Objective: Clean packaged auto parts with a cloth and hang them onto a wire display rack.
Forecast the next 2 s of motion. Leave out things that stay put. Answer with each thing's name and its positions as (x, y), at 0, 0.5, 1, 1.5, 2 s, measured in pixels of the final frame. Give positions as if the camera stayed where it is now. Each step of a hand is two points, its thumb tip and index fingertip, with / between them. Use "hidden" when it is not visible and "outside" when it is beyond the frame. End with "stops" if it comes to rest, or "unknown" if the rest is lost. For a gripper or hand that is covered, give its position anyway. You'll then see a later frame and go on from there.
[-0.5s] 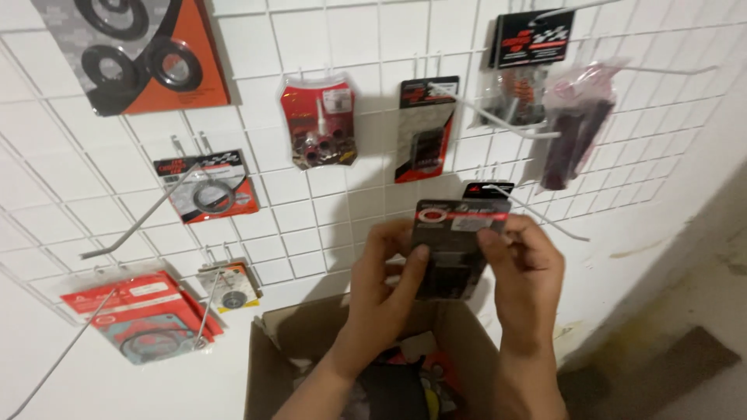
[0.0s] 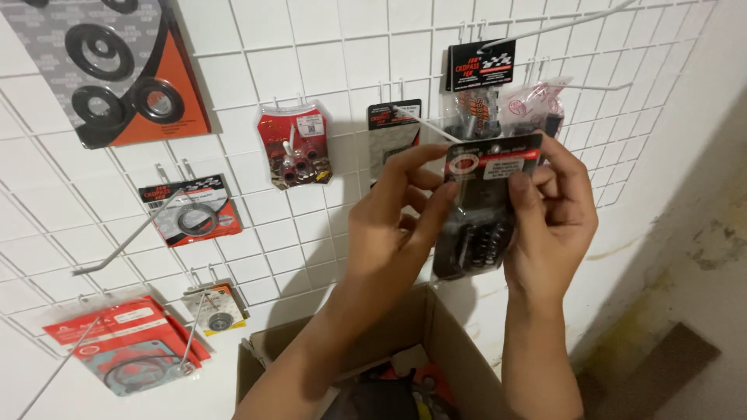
black blister pack of springs: (482, 207) (467, 201) (446, 196) (410, 168) (395, 152)
left hand: (452, 198)/(441, 153) (437, 190)/(424, 149) (419, 170)/(399, 151) (389, 149)/(377, 139) (375, 142)/(368, 126)
right hand: (518, 176)/(538, 138) (494, 172)/(523, 133) (474, 161)/(492, 132) (430, 140)/(447, 123) (412, 133)/(423, 114)

